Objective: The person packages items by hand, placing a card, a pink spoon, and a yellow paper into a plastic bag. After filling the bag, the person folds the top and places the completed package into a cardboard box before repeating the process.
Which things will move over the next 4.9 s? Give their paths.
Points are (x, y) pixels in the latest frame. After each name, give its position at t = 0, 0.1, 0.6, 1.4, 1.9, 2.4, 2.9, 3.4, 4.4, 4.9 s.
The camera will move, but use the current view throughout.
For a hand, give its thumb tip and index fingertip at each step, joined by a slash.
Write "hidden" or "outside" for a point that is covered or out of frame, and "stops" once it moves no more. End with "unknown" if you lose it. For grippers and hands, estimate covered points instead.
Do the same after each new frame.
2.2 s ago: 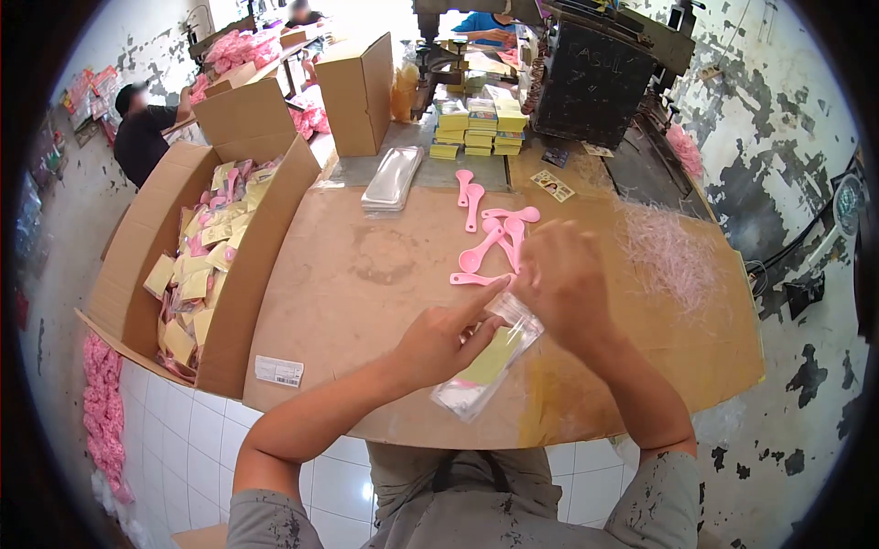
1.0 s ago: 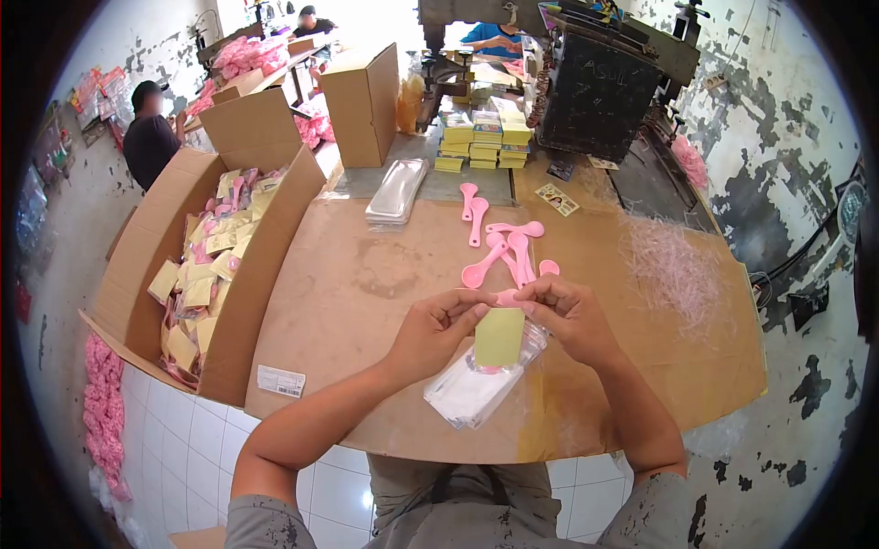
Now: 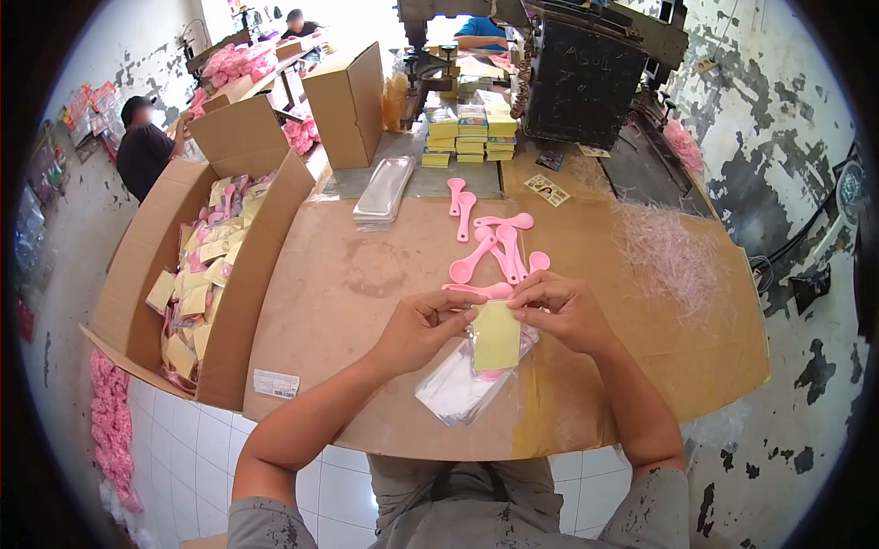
clear bag packed with yellow card and pink spoon: (496, 338) (496, 337) (488, 317) hidden hidden hidden hidden hidden hidden hidden
clear plastic bag: hidden hidden hidden (475, 362) (470, 345) (474, 357) (476, 356) (471, 342) (471, 359) (470, 359)
blue picture card with yellow back: hidden hidden hidden (567, 309) (521, 349) (542, 301) (502, 315) (466, 344) (464, 361) (465, 366)
pink plastic spoon: (537, 266) (537, 266) (537, 266) (537, 266) (537, 266) (537, 266) (537, 266) (522, 279) (480, 316) (438, 399)
left hand: (471, 315)/(484, 300) (471, 315)/(483, 299) (467, 311)/(474, 294) (477, 335)/(475, 319) (466, 314)/(464, 310) (482, 328)/(475, 285) (486, 337)/(485, 291) (476, 326)/(484, 296) (482, 326)/(493, 304) (481, 339)/(499, 303)
right hand: (521, 313)/(512, 305) (519, 313)/(510, 297) (520, 310)/(510, 284) (585, 297)/(587, 287) (531, 342)/(524, 332) (550, 296)/(547, 277) (529, 309)/(527, 289) (538, 296)/(526, 287) (521, 292)/(522, 265) (513, 330)/(506, 324)

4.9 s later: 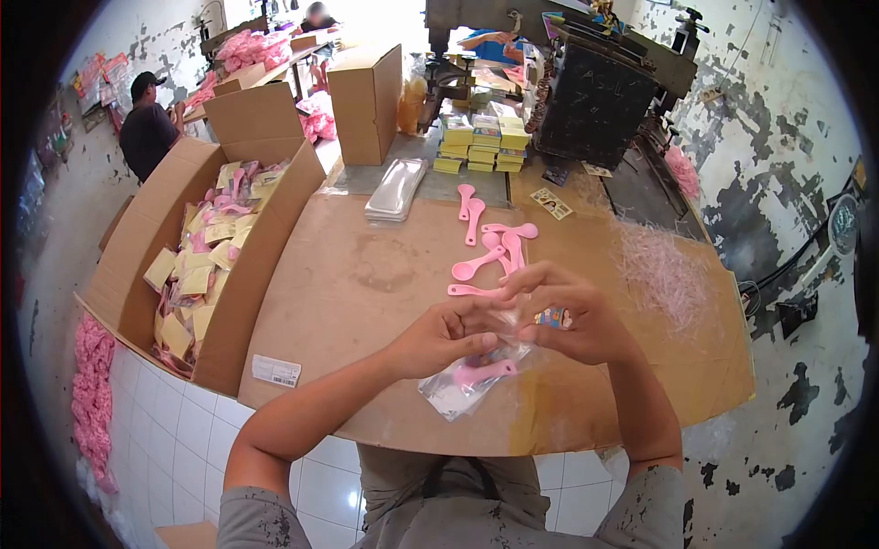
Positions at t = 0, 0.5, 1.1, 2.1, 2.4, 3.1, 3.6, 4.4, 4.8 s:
clear plastic bag: (483, 351) (503, 351) (493, 364) (500, 339) (498, 339) (502, 346) (501, 337) hidden hidden
blue picture card with yellow back: (481, 357) (503, 358) (491, 371) (500, 340) (498, 339) (502, 347) (501, 335) hidden hidden
pink plastic spoon: (482, 372) (472, 383) (461, 394) (490, 371) (489, 368) (498, 377) (502, 370) hidden hidden
left hand: (493, 334)/(510, 302) (492, 335)/(505, 298) (493, 341)/(505, 301) (486, 314)/(496, 306) (483, 312)/(493, 303) (481, 319)/(493, 311) (478, 318)/(490, 298) (320, 201)/(328, 191) (486, 330)/(475, 309)
right hand: (527, 325)/(523, 319) (529, 296)/(529, 280) (538, 281)/(543, 270) (535, 318)/(522, 299) (519, 315)/(515, 306) (527, 323)/(522, 313) (525, 331)/(518, 298) (608, 292)/(599, 291) (685, 292)/(684, 273)

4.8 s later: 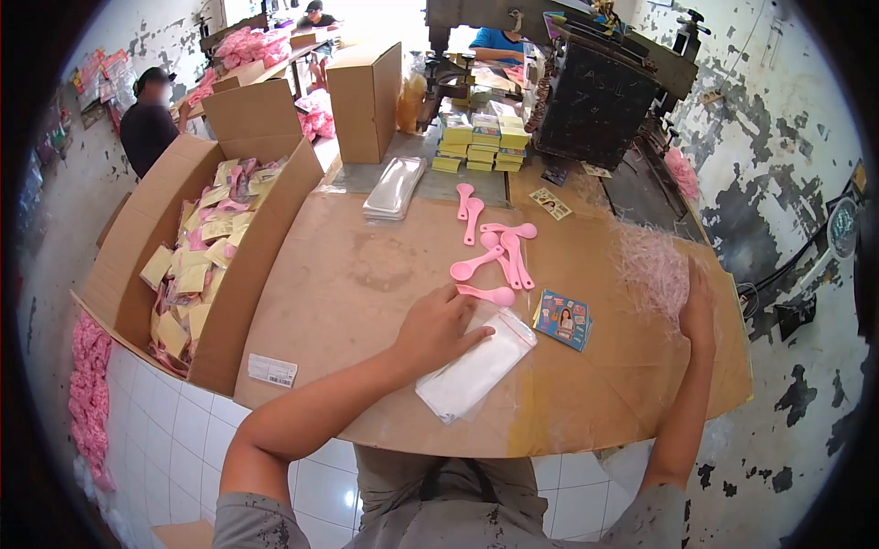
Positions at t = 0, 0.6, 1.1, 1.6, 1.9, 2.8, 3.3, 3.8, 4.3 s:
clear plastic bag: (477, 364) (476, 362) (476, 354) (474, 355) (475, 358) (475, 322) (475, 353) (467, 322) (453, 325)
blue picture card with yellow back: (563, 318) (564, 316) (617, 246) (540, 292) (540, 298) (524, 323) (519, 314) (460, 317) (440, 322)
left hand: (484, 330)/(474, 309) (478, 325)/(472, 298) (473, 315)/(474, 295) (481, 314)/(473, 278) (484, 321)/(478, 284) (456, 281)/(463, 280) (486, 328)/(491, 305) (465, 298)/(466, 269) (462, 291)/(465, 263)
right hand: (684, 293)/(684, 274) (582, 308)/(587, 294) (625, 252)/(632, 241) (551, 291)/(545, 271) (551, 292)/(545, 273) (526, 321)/(521, 302) (527, 318)/(523, 296) (504, 305)/(499, 296) (470, 291)/(460, 274)

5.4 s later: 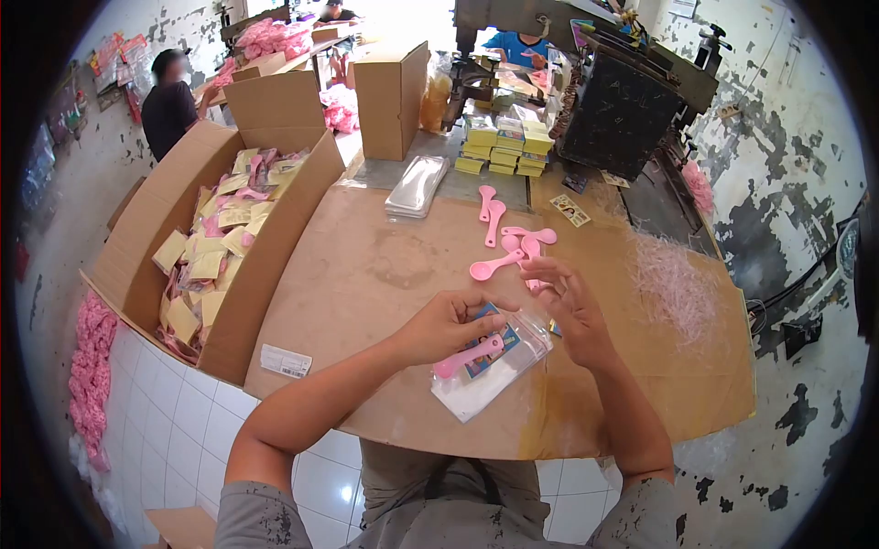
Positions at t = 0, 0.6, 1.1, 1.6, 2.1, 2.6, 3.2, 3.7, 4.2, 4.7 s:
clear plastic bag: (478, 346) (496, 346) (499, 349) (491, 359) (492, 362) (493, 355) (489, 336) (489, 334) (501, 335) (503, 339)
blue picture card with yellow back: (486, 340) (499, 342) (507, 343) (495, 359) (495, 360) (494, 357) (489, 337) (489, 336) (501, 335) (503, 339)
pink plastic spoon: (468, 357) (479, 362) (490, 367) (472, 387) (472, 386) (471, 383) (483, 368) (481, 366) (495, 365) (501, 370)
left hand: (503, 322)/(515, 313) (512, 340)/(528, 308) (502, 321)/(518, 305) (499, 321)/(511, 290) (495, 327)/(506, 288) (497, 320)/(509, 286) (486, 292)/(492, 266) (483, 290)/(493, 282) (494, 308)/(502, 300) (485, 316)/(502, 306)
right hand: (536, 303)/(529, 283) (548, 305)/(549, 298) (529, 307)/(531, 295) (510, 313)/(517, 289) (511, 317)/(518, 290) (583, 277)/(587, 273) (702, 308)/(700, 278) (516, 324)/(509, 302) (526, 316)/(521, 305) (533, 313)/(523, 306)

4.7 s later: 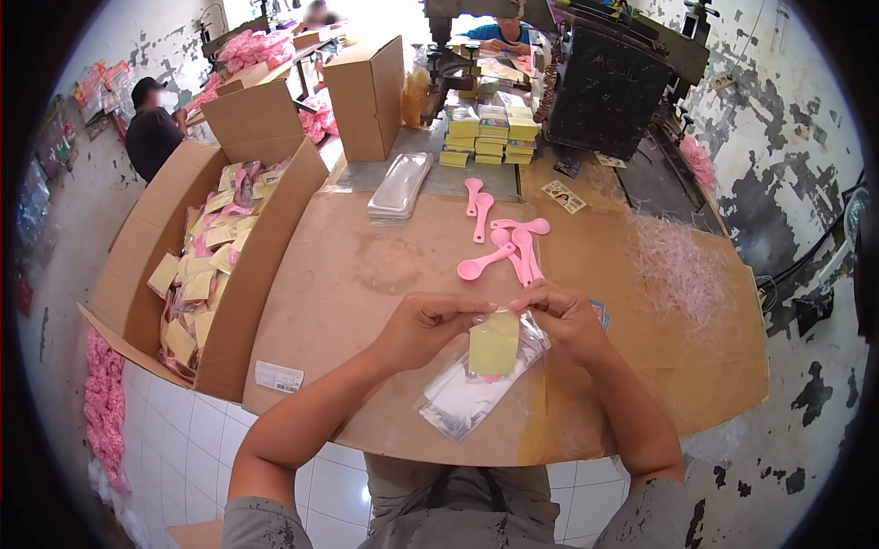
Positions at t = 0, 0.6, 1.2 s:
clear plastic bag: (493, 343) (494, 346) (496, 311)
blue picture card with yellow back: (493, 343) (494, 344) (496, 308)
left hand: (472, 320)/(489, 309) (478, 319)/(491, 306) (478, 305)/(484, 289)

